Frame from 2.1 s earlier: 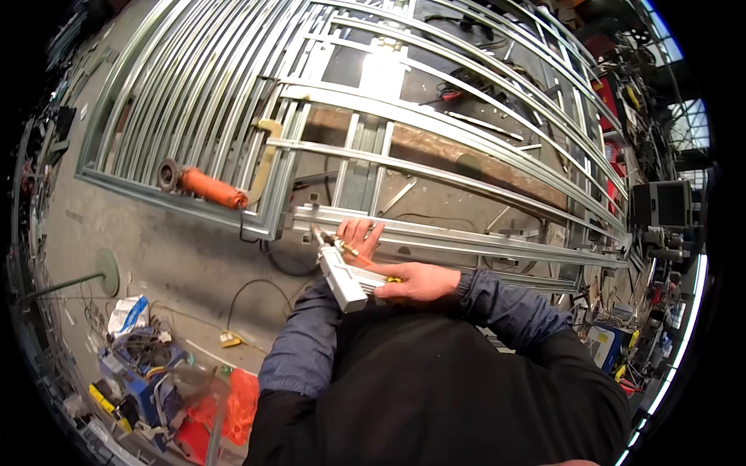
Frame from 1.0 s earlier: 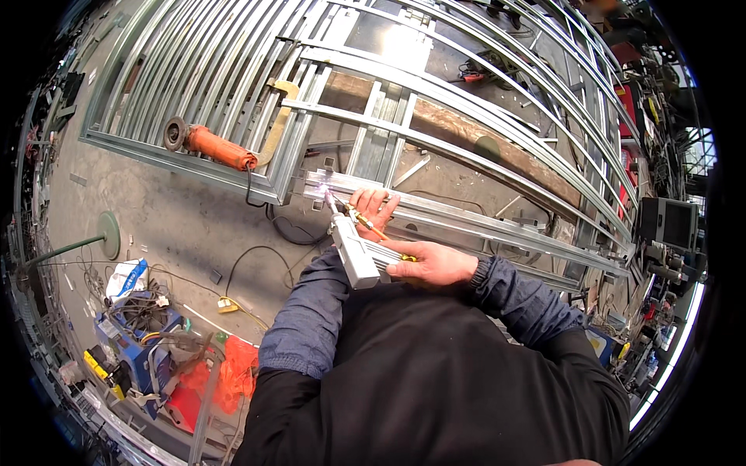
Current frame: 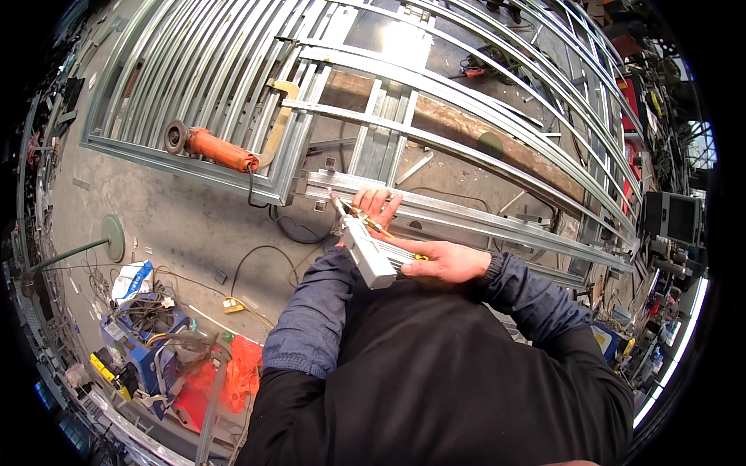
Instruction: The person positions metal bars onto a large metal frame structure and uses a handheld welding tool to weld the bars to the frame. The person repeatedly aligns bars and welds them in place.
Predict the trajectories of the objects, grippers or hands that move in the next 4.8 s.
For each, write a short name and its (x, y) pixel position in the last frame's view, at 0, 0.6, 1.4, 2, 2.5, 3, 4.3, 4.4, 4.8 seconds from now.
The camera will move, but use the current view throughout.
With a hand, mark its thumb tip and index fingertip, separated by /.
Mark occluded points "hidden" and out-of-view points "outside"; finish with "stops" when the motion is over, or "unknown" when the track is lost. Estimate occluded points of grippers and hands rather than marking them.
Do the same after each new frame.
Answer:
silver handheld welding gun with yellow grip: (368, 252) (419, 188) (390, 176) (393, 174) (394, 174) (436, 164) (568, 275) (562, 279) (545, 289)
left hand: (393, 219)/(399, 195) (389, 216)/(395, 207) (384, 225)/(399, 208) (383, 227)/(391, 214) (382, 227)/(391, 213) (383, 222)/(392, 203) (504, 242)/(516, 227) (503, 241)/(517, 231) (504, 240)/(519, 234)
right hand: (404, 272)/(386, 242) (453, 188)/(441, 209) (418, 171)/(431, 209) (419, 172)/(435, 212) (422, 172)/(437, 209) (471, 170)/(462, 211) (577, 296)/(564, 280) (572, 299)/(560, 280) (558, 306)/(546, 289)

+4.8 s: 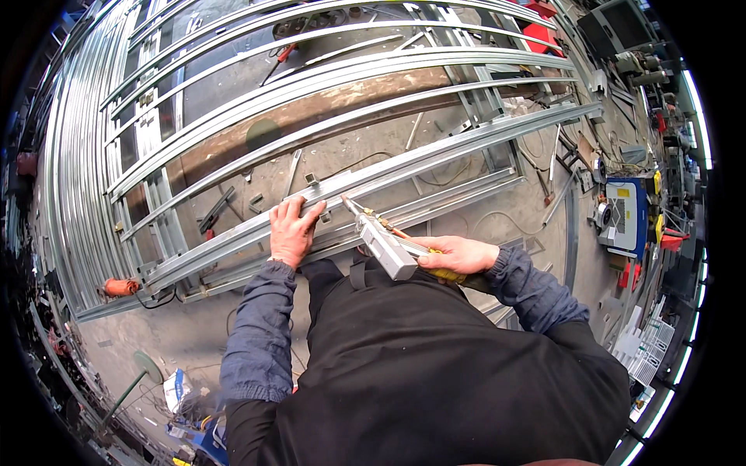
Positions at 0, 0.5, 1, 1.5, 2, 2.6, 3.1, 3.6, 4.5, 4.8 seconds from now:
silver handheld welding gun with yellow grip: (387, 248) (382, 252) (381, 251) (382, 252) (382, 251) (384, 250) (520, 170) (481, 85) (383, 145) (381, 144)
left hand: (314, 219)/(323, 203) (313, 220)/(323, 202) (313, 222)/(309, 195) (311, 222)/(306, 199) (311, 222)/(305, 200) (311, 221)/(305, 200) (313, 221)/(307, 198) (312, 223)/(317, 210) (312, 228)/(315, 216) (311, 230)/(315, 217)
right hand: (419, 262)/(402, 241) (414, 266)/(401, 243) (413, 266)/(400, 246) (414, 266)/(400, 246) (412, 267)/(399, 248) (416, 267)/(401, 246) (504, 247)/(496, 178) (516, 120)/(476, 117) (402, 137)/(413, 157) (399, 136)/(410, 157)

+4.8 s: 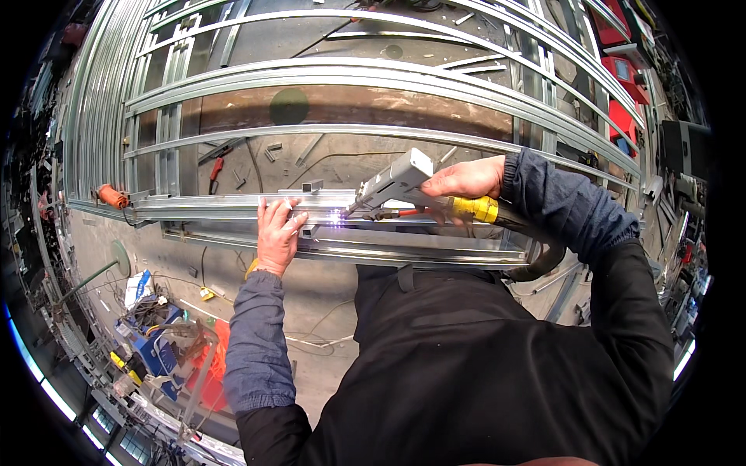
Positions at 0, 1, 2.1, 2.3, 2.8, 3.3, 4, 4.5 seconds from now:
silver handheld welding gun with yellow grip: (396, 185) (401, 186) (596, 321) (587, 311) (562, 282) (551, 280) stops
left hand: (298, 225)/(306, 216) (298, 223)/(302, 214) (519, 227)/(534, 207) (524, 222)/(534, 202) (521, 221)/(533, 206) (523, 224)/(531, 216) stops
right hand: (419, 188)/(421, 211) (420, 186)/(412, 212) (584, 350)/(587, 328) (581, 334)/(584, 313) (568, 302)/(569, 279) (559, 298)/(559, 278) stops

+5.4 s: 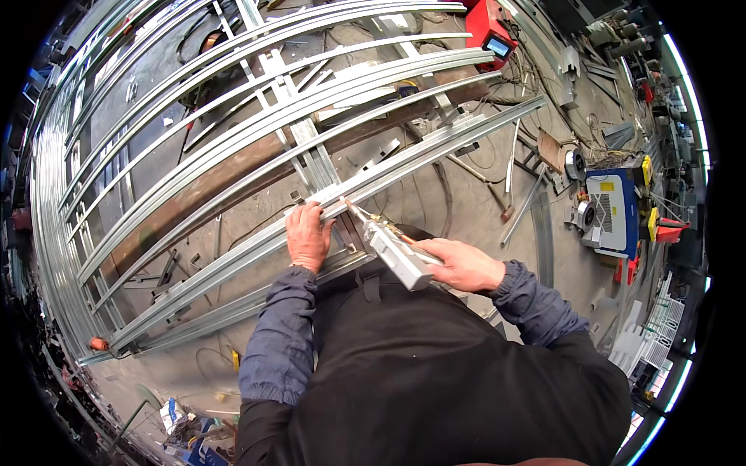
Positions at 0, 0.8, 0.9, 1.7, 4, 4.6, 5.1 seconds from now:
silver handheld welding gun with yellow grip: (397, 255) (397, 162) (390, 158) (377, 149) (596, 151) (556, 149) (554, 146)
left hand: (331, 223)/(321, 210) (330, 232)/(318, 210) (331, 233)/(319, 210) (330, 237)/(318, 212) (511, 127)/(501, 106) (501, 126)/(496, 114) (501, 126)/(496, 114)
right hand: (427, 268)/(412, 246) (418, 150)/(421, 166) (414, 149)/(420, 164) (394, 138)/(407, 157) (601, 165)/(586, 153) (565, 166)/(555, 154) (562, 163)/(552, 150)

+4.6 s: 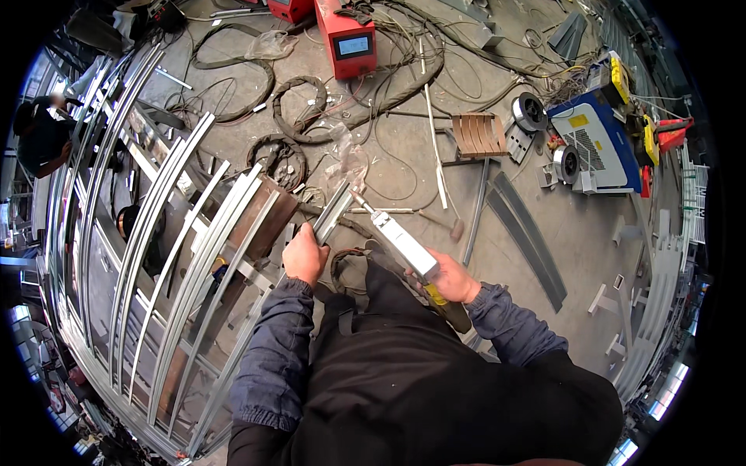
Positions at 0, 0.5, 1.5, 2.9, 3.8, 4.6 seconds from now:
silver handheld welding gun with yellow grip: (404, 246) (399, 243) (390, 243) (388, 240) (397, 240) (392, 236)
right hand: (421, 271)/(405, 252) (414, 270)/(398, 251) (404, 265)/(392, 253) (402, 265)/(391, 253) (412, 266)/(396, 252) (406, 259)/(394, 249)

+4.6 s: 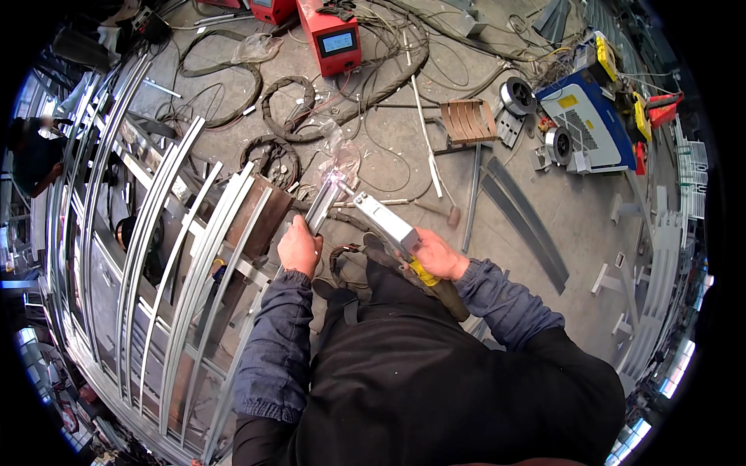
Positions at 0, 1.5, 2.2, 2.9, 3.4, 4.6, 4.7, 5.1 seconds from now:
silver handheld welding gun with yellow grip: (386, 223) (397, 227) (425, 126) (257, 229) (265, 214) stops
left hand: (316, 235)/(302, 229) (316, 236)/(302, 229) (389, 251)/(365, 210) (235, 315)/(251, 301) (238, 293)/(256, 285) (239, 286)/(257, 282) unknown
right hand: (401, 244)/(388, 236) (412, 251)/(394, 237) (424, 155)/(407, 149) (240, 261)/(252, 251) (249, 243)/(261, 244) stops

